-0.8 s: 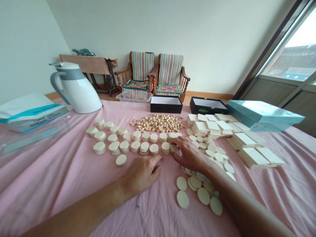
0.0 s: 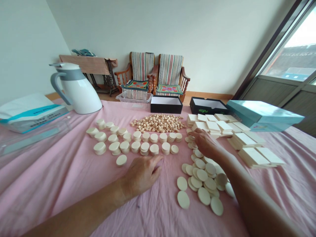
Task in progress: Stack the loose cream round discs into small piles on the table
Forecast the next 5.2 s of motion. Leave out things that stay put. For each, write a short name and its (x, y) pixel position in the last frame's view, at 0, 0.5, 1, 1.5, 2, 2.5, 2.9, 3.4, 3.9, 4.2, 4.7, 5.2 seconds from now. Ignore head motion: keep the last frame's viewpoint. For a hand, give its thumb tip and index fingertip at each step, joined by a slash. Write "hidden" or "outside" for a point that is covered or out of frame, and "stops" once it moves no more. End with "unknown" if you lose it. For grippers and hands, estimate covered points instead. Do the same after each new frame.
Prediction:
cream round disc: hidden (194, 141) (182, 143) (178, 144) (175, 149) stops
cream round disc: hidden hidden hidden hidden hidden hidden hidden hidden (189, 154) (189, 155) (186, 152) (182, 145)
right hand: (200, 140)/(189, 138) (197, 144)/(191, 140) (186, 145)/(182, 143) (182, 148)/(177, 144) (175, 153)/(171, 145) (178, 154)/(171, 147) (179, 152)/(174, 146) (179, 153)/(175, 149) (192, 152)/(189, 152) (191, 157)/(188, 157) (187, 156)/(184, 152) (184, 148)/(180, 145)

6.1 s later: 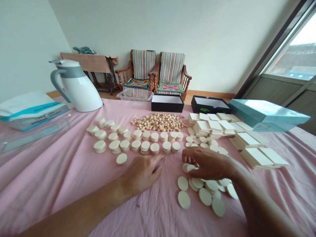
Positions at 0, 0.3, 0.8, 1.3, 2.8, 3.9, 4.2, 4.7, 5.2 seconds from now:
cream round disc: (191, 168) (190, 155) (185, 154) (179, 145) (176, 145) hidden hidden hidden hidden
cream round disc: (186, 167) (186, 167) (186, 167) (186, 167) (186, 162) (176, 140) (174, 143) stops
right hand: (195, 171)/(188, 166) (187, 157)/(185, 154) (188, 156)/(187, 154) (185, 148)/(178, 144) (194, 164)/(186, 159) (178, 143)/(177, 139) (176, 147)/(173, 141) (176, 147)/(173, 141) (177, 144)/(176, 140)

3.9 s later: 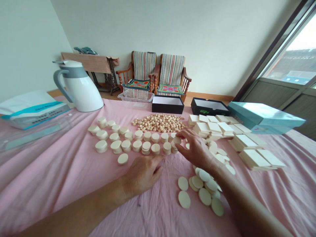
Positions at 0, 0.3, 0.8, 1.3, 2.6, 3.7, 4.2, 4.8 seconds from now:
cream round disc: (183, 183) (183, 183) (183, 183) (183, 183) (185, 184) (176, 163) hidden hidden
cream round disc: (184, 199) (184, 199) (184, 199) (184, 199) (184, 199) (185, 200) (173, 163) (174, 162)
left hand: (159, 168)/(165, 161) (159, 168)/(165, 162) (159, 168)/(165, 163) (159, 168)/(165, 161) (184, 192)/(187, 182) (193, 214)/(185, 192) (173, 169)/(177, 163) (175, 167)/(178, 160)
right hand: (179, 144)/(177, 140) (176, 147)/(174, 142) (177, 148)/(173, 142) (178, 145)/(177, 140) (185, 138)/(188, 146) stops

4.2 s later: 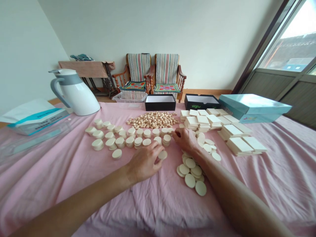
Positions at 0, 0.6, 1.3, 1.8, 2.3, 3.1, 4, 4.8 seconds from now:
left hand: (161, 160)/(165, 155) (163, 158)/(167, 152) (152, 157)/(157, 158) (157, 158)/(158, 159) (158, 159)/(159, 161) stops
right hand: (174, 132)/(177, 139) (173, 131)/(177, 139) (179, 133)/(179, 132) (188, 128)/(184, 127) (174, 140)/(177, 136) (182, 140)/(178, 135) (178, 140)/(177, 134) (176, 144)/(173, 138)

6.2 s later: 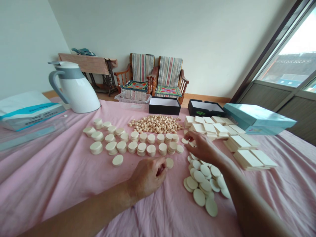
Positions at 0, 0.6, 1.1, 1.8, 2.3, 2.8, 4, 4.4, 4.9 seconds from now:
cream round disc: hidden hidden (193, 150) (186, 147) (184, 143) (180, 147) stops
cream round disc: hidden hidden hidden hidden hidden hidden (195, 155) (187, 152) (188, 146)
right hand: (188, 145)/(186, 141) (192, 149)/(190, 148) (197, 152)/(190, 149) (188, 151)/(185, 147) (185, 149)/(184, 144) (180, 152)/(178, 145) (200, 156)/(195, 155) (194, 156)/(185, 151) (190, 149)/(186, 144)

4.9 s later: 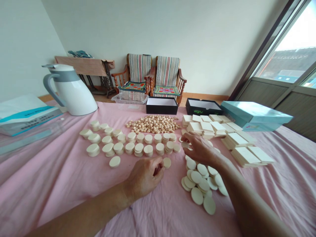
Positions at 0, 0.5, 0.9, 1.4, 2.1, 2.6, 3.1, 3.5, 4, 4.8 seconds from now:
cream round disc: (185, 145) (188, 141) (182, 141) (178, 142) (178, 146) stops
right hand: (187, 148)/(183, 143) (183, 142)/(180, 139) (185, 144)/(181, 145) (180, 144)/(179, 143) (189, 139)/(183, 134) (188, 142)/(180, 136) (187, 140)/(183, 141) (185, 140)/(179, 132) (187, 139)/(183, 137) (189, 134)/(185, 135)

